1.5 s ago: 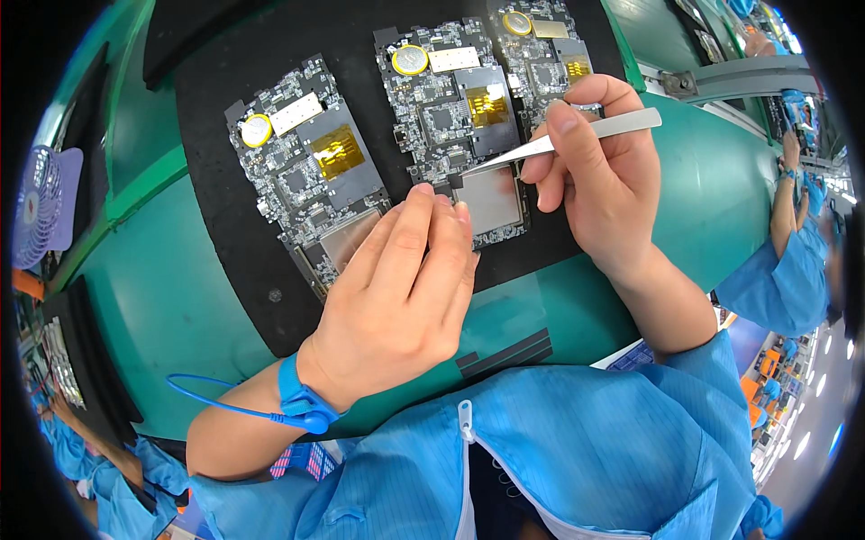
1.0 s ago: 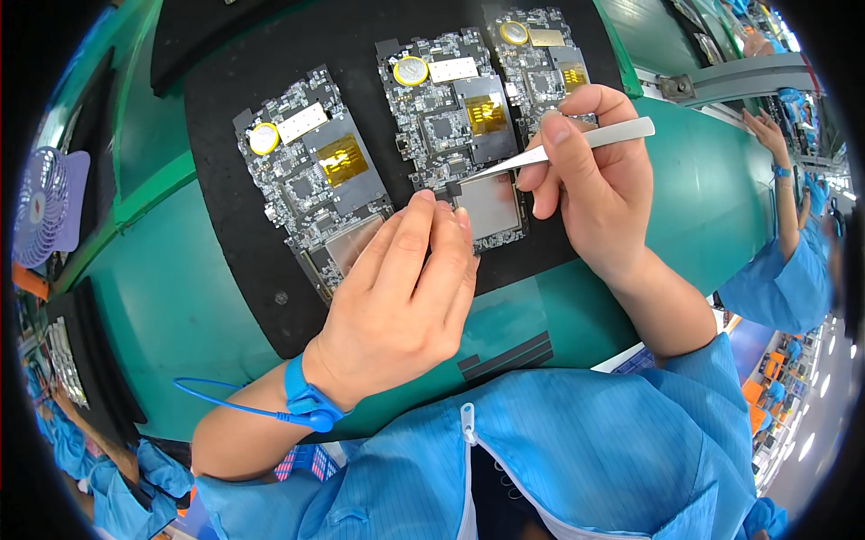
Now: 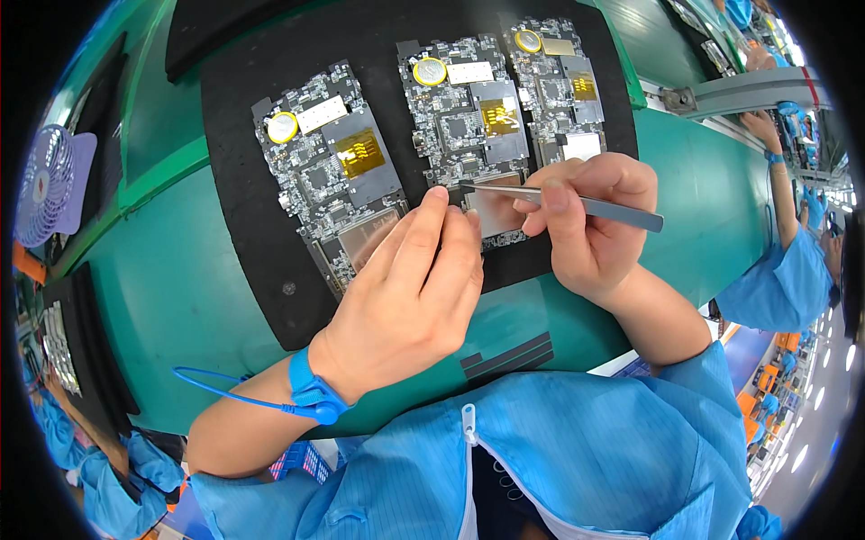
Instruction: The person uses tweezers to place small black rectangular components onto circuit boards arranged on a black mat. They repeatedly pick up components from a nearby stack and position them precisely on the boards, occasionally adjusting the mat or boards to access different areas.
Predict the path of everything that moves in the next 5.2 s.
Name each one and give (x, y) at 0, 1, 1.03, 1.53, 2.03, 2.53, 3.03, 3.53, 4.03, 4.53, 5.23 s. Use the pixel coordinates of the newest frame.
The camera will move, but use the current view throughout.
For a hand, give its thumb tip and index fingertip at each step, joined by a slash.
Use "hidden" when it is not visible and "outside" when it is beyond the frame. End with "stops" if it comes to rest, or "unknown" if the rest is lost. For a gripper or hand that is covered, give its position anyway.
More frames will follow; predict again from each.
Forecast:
metal tweezers: (565, 202) (556, 336) (558, 334) (552, 329) (575, 293) (424, 156) (426, 151) (432, 159) (439, 222) (442, 247) (691, 209)
small black square pad: (466, 186) (467, 162) stops
small black square pad: hidden (476, 346) (476, 346) (478, 347) (488, 331) (359, 235) (366, 230) (373, 224) (363, 229) (366, 225) (360, 213)
left hand: (456, 262)/(470, 222) (446, 384)/(462, 361) (447, 384)/(463, 360) (448, 383)/(461, 361) (442, 388)/(451, 363) (372, 302)/(373, 273) (373, 299)/(373, 276) (373, 285)/(366, 287) (371, 298)/(372, 281) (371, 299)/(371, 277) (286, 311)/(270, 267)
right hand: (541, 191)/(548, 191) (549, 331)/(561, 311) (548, 331)/(560, 311) (545, 326)/(555, 298) (593, 263)/(587, 238) (405, 122)/(413, 105) (407, 117)/(417, 95) (408, 143)/(422, 105) (414, 214)/(433, 213) (411, 243)/(426, 245) (683, 177)/(661, 157)

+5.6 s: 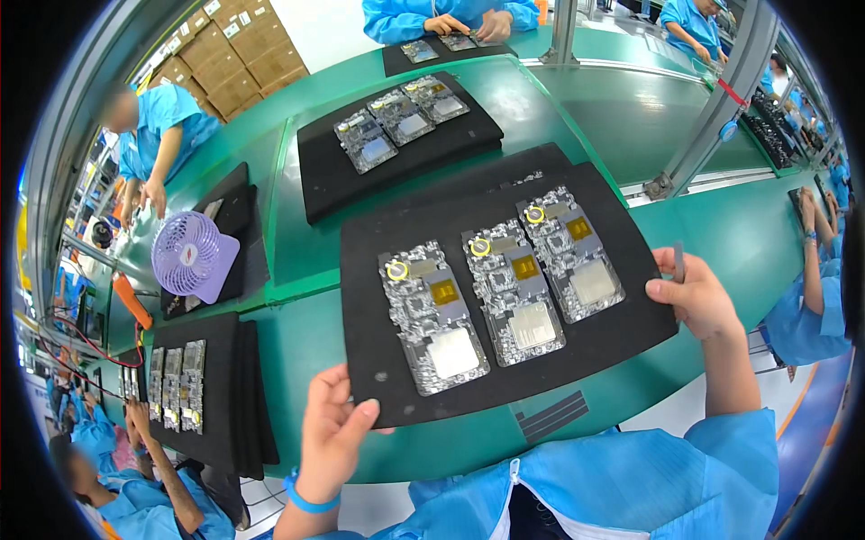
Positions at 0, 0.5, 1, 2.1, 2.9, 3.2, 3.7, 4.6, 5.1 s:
metal tweezers: (679, 277) (495, 55) (610, 283) (568, 393) (609, 293) (583, 214) (582, 216) (593, 223) (593, 241)
black foam mat with three circuit boards: (500, 288) (399, 117) (387, 146) stops
small black square pad: hidden hidden hidden (518, 420) (564, 324) (544, 254) stops
left hand: (372, 403)/(355, 363) (306, 189)/(293, 181) (499, 436)/(515, 409) (513, 454)/(518, 432) (512, 434)/(521, 406) (546, 316)/(550, 284) (546, 315)/(555, 277) stops
right hand: (648, 282)/(639, 261) (480, 85)/(492, 83) (622, 228)/(609, 268) (559, 395)/(562, 390) (617, 271)/(605, 268) (584, 197)/(575, 197) (577, 199)/(572, 201) (587, 212)/(586, 204) (586, 241)/(592, 226)

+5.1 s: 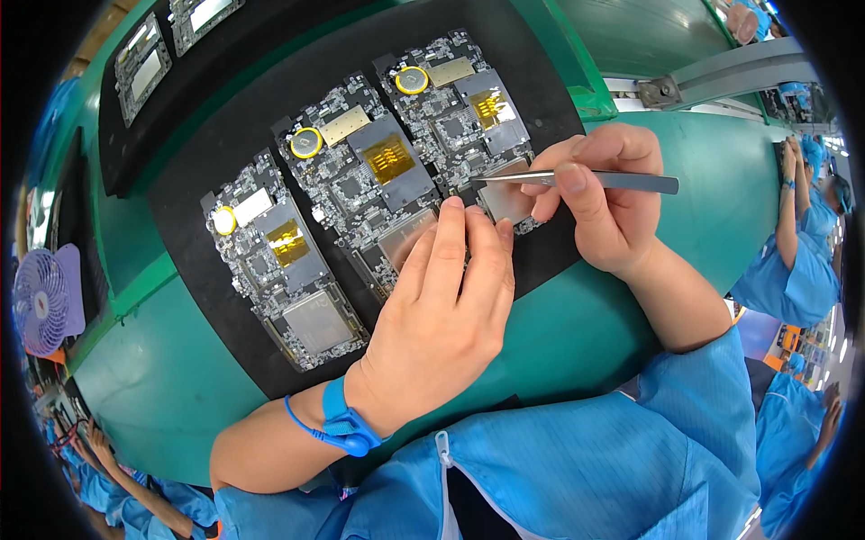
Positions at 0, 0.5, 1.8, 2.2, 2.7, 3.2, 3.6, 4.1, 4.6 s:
metal tweezers: (574, 180) (589, 179) (583, 370) (586, 372) (587, 370) (581, 368) (599, 343) (472, 156) (467, 165)
small black square pad: hidden hidden (511, 380) (511, 380) (516, 383) (512, 384) (529, 376) (391, 222) (391, 231)
left hand: (474, 283)/(497, 227) (475, 285)/(499, 227) (482, 426)/(506, 396) (483, 427)/(507, 395) unknown
right hand: (562, 179)/(576, 151) (579, 168)/(596, 137) (581, 360)/(589, 342) (581, 362)/(589, 345) (584, 361)/(592, 344) (580, 360)/(583, 343) (614, 318)/(606, 303) (461, 131)/(463, 114) (453, 141)/(453, 122)

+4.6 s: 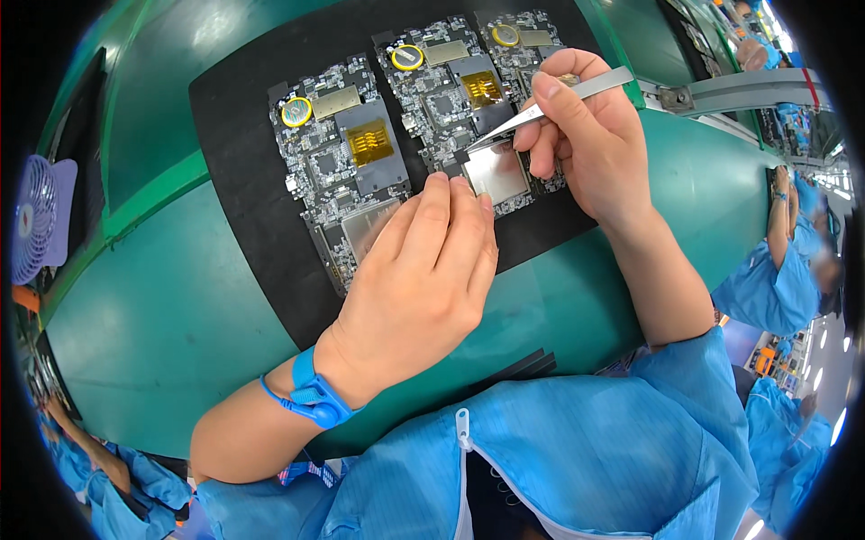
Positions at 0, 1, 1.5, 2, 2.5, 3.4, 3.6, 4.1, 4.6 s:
metal tweezers: (549, 105) (554, 170) (547, 179) (574, 176) (605, 336) (629, 324) (633, 252) (468, 159) (465, 162)
small black square pad: hidden hidden hidden hidden (532, 351) (556, 347) (545, 277) (364, 211) (361, 209)
left hand: (467, 256)/(480, 205) (455, 263)/(472, 213) (454, 260)/(467, 210) (447, 259)/(467, 216) (483, 385)/(505, 365) (500, 388)/(519, 364) (462, 351)/(485, 317) (395, 288)/(397, 245) (392, 285)/(396, 242)
right hand: (548, 79)/(537, 71) (534, 162)/(555, 132) (513, 166)/(530, 144) (567, 159)/(585, 132) (608, 327)/(612, 308) (645, 303)/(645, 285) (657, 227)/(647, 200) (462, 134)/(472, 113) (456, 138)/(468, 117)

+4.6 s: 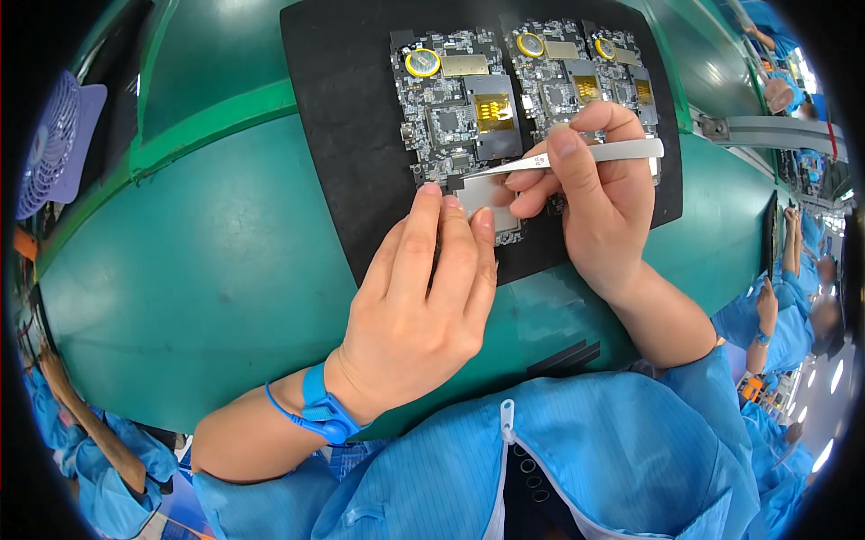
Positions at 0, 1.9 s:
metal tweezers: (562, 158) (601, 189)
right hand: (564, 135)/(568, 119) (626, 167)/(630, 153)

